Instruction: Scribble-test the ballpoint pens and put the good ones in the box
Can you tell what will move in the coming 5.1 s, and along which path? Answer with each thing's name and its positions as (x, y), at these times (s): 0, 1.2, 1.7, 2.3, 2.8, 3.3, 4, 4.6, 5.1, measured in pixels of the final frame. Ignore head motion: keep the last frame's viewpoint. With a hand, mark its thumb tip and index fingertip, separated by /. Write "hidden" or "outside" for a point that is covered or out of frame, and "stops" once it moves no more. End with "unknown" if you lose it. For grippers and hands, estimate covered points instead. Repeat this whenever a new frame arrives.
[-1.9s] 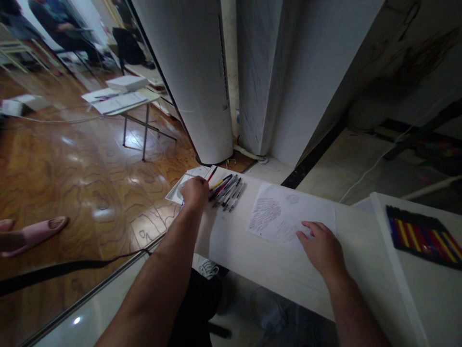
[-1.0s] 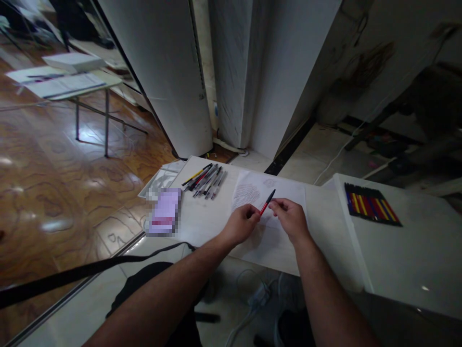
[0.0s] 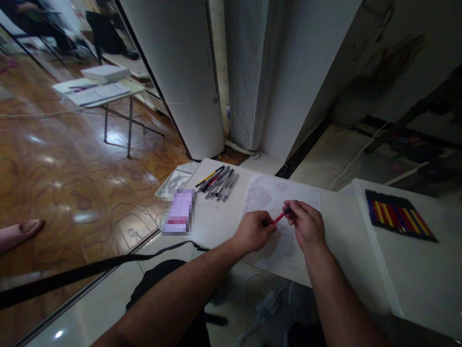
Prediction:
red ballpoint pen barrel: (278, 219) (268, 234) (269, 236) (270, 236) stops
black pen grip section: (287, 210) (267, 206) (264, 212) (265, 214) (265, 212) (263, 211) (265, 212) (265, 211) (258, 197)
left hand: (275, 227)/(273, 228) (266, 204)/(270, 202) (268, 202)/(264, 206) (268, 204)/(263, 203) (266, 203)/(265, 201) (266, 202)/(257, 202) (268, 202)/(259, 203) (268, 203)/(262, 205) (264, 195)/(256, 200)
right hand: (290, 201)/(286, 202) (266, 219)/(261, 221) (263, 222)/(264, 225) (261, 223)/(266, 224) (260, 224)/(267, 223) (262, 221)/(264, 221) (262, 221)/(267, 219) (263, 218)/(265, 218) (262, 217)/(258, 213)

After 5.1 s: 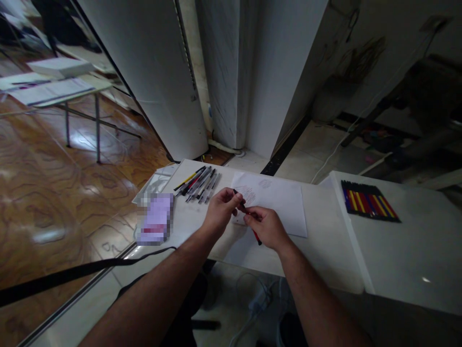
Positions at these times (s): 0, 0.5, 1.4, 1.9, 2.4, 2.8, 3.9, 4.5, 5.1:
red ballpoint pen barrel: (255, 232) (255, 230) (258, 223) (247, 212) (251, 213) (249, 213) (233, 197) stops
black pen grip section: (238, 197) (230, 187) (233, 199) (227, 204) stops
thin pen ink refill: hidden (244, 206) (257, 197) (261, 197) (262, 198) (261, 199) (265, 203) (258, 209) (251, 220)
left hand: (244, 194)/(237, 200) (233, 187)/(232, 187) (234, 202)/(231, 198) (255, 217)/(254, 210) (250, 223)/(252, 216) (249, 222)/(251, 218) (234, 201)/(235, 196) (234, 202)/(234, 196) (251, 201)/(247, 204)
right hand: (244, 217)/(240, 213) (245, 217)/(242, 216) (254, 207)/(251, 204) (253, 206)/(254, 203) (255, 203)/(257, 199) (253, 202)/(256, 200) (265, 197)/(265, 196) (255, 201)/(256, 202) (246, 211)/(245, 214)

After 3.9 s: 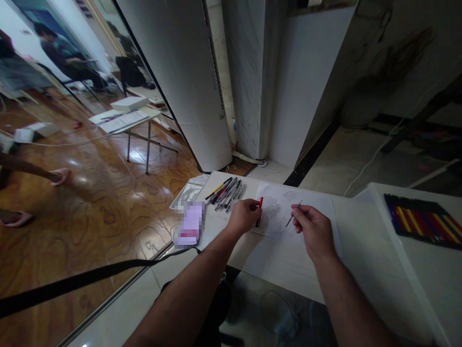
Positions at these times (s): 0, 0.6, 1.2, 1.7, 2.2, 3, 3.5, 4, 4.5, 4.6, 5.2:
thin pen ink refill: (293, 215) (285, 220) (278, 231) (282, 228) (283, 228) (272, 218) stops
left hand: (260, 210)/(261, 205) (260, 211)/(259, 205) (278, 212)/(274, 214) (266, 211)/(266, 208) (262, 210)/(263, 209) (249, 213)/(252, 210) (248, 215)/(253, 212) (249, 217)/(253, 212) (250, 218)/(252, 212) stops
right hand: (293, 208)/(292, 207) (283, 212)/(283, 213) (273, 222)/(272, 224) (279, 220)/(280, 220) (280, 219)/(281, 220) (300, 217)/(300, 210) (298, 221)/(298, 211) (298, 223)/(297, 215) stops

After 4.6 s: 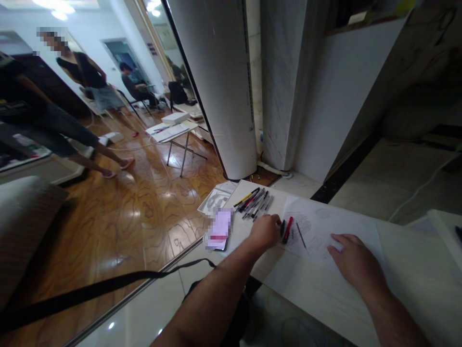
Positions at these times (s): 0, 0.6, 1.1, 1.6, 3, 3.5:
left hand: (277, 231)/(280, 225) (279, 233)/(281, 227) (278, 233)/(281, 226) (278, 230)/(282, 224) (291, 231)/(287, 229) (289, 230)/(285, 228)

